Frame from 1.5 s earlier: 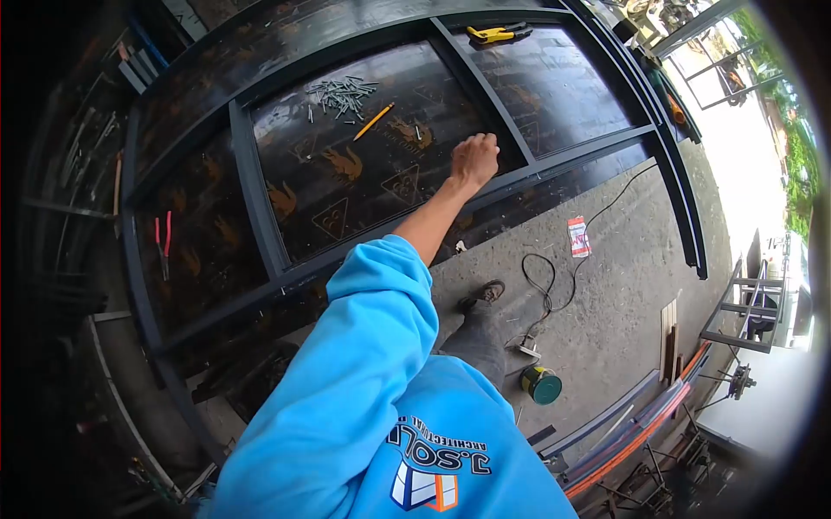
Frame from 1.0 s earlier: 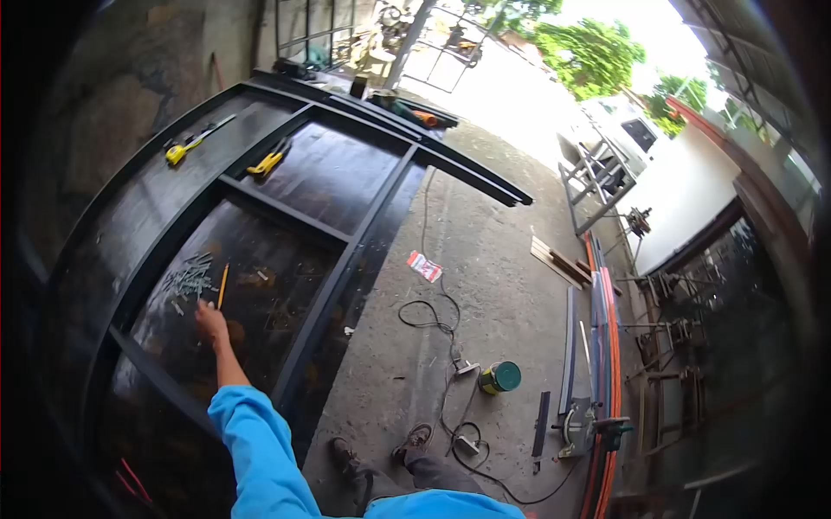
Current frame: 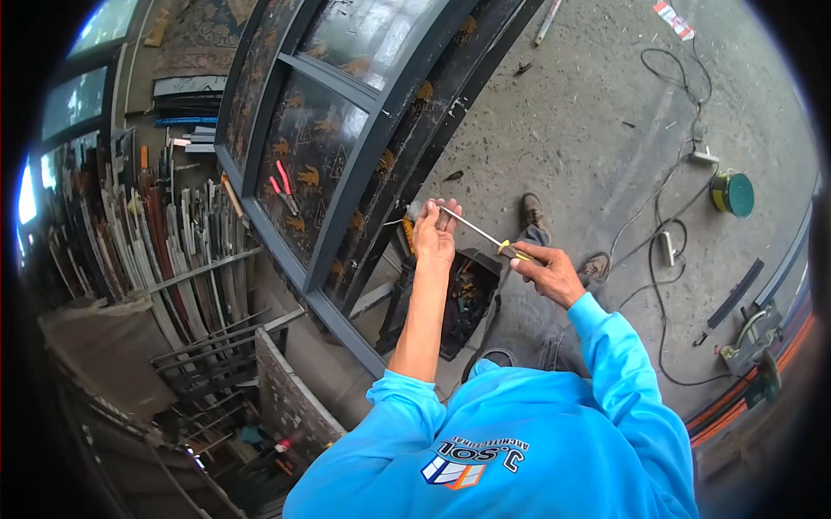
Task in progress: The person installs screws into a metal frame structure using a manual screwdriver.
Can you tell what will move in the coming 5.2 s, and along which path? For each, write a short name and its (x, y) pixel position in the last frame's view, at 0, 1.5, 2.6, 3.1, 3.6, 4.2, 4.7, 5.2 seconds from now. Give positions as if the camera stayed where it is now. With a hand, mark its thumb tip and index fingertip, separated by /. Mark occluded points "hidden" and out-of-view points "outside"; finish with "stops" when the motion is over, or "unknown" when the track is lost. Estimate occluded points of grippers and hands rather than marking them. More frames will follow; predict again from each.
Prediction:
screwdriver with yellow and brown handle: (496, 243) (440, 156) (438, 150) (434, 147) (433, 144) (432, 148) (432, 150) (435, 155)
left hand: (429, 200)/(433, 198) (397, 122)/(394, 127) (395, 121)/(393, 123) (394, 122)/(390, 123) (354, 83)/(326, 94) (367, 91)/(335, 81) (386, 136)/(378, 103) (381, 128)/(377, 105)
right hand: (514, 260)/(515, 245) (457, 175)/(460, 162) (453, 169)/(456, 154) (448, 170)/(450, 149) (446, 168)/(447, 147) (451, 174)/(449, 147) (451, 175)/(449, 155) (445, 174)/(455, 162)

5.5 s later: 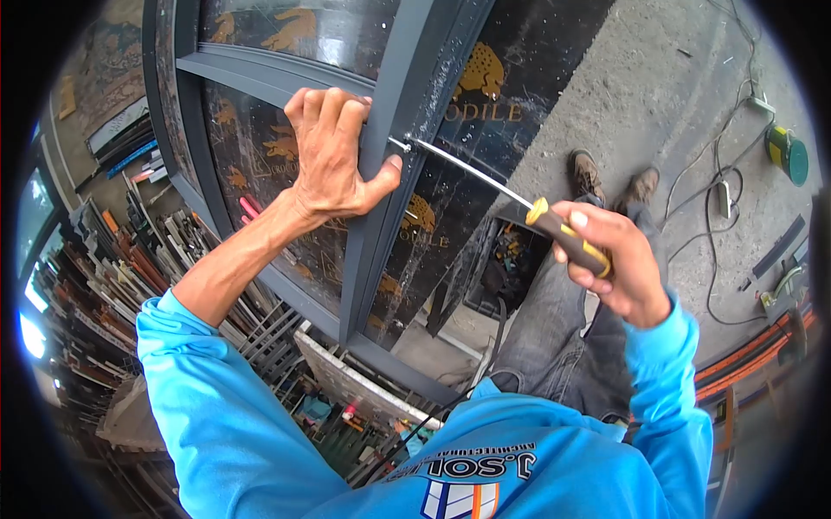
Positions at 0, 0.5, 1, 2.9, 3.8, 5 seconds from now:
screwdriver with yellow and brown handle: (522, 202) (522, 208) (519, 210) (509, 215) (509, 211) (507, 218)
left hand: (388, 164)/(367, 117) (388, 170)/(371, 116) (385, 170)/(373, 117) (315, 143)/(339, 114) (313, 138)/(360, 102) (313, 147)/(366, 108)
right hand: (569, 237)/(557, 212) (589, 224)/(567, 208) (607, 210)/(564, 225) (537, 233)/(516, 240) (532, 250)/(546, 217) (538, 228)/(515, 248)

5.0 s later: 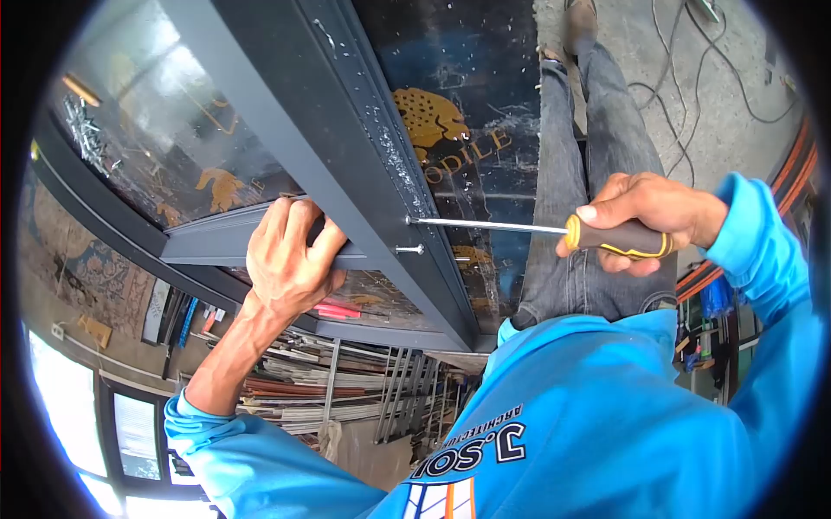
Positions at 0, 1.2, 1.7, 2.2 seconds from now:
screwdriver with yellow and brown handle: (552, 231) (555, 213) (558, 205) (554, 204)
left hand: (332, 268)/(346, 212) (407, 242)/(364, 239) (409, 242)/(358, 229) (407, 241)/(363, 231)
right hand: (589, 233)/(574, 249) (610, 221)/(587, 176) (611, 221)/(610, 149) (596, 192)/(565, 177)

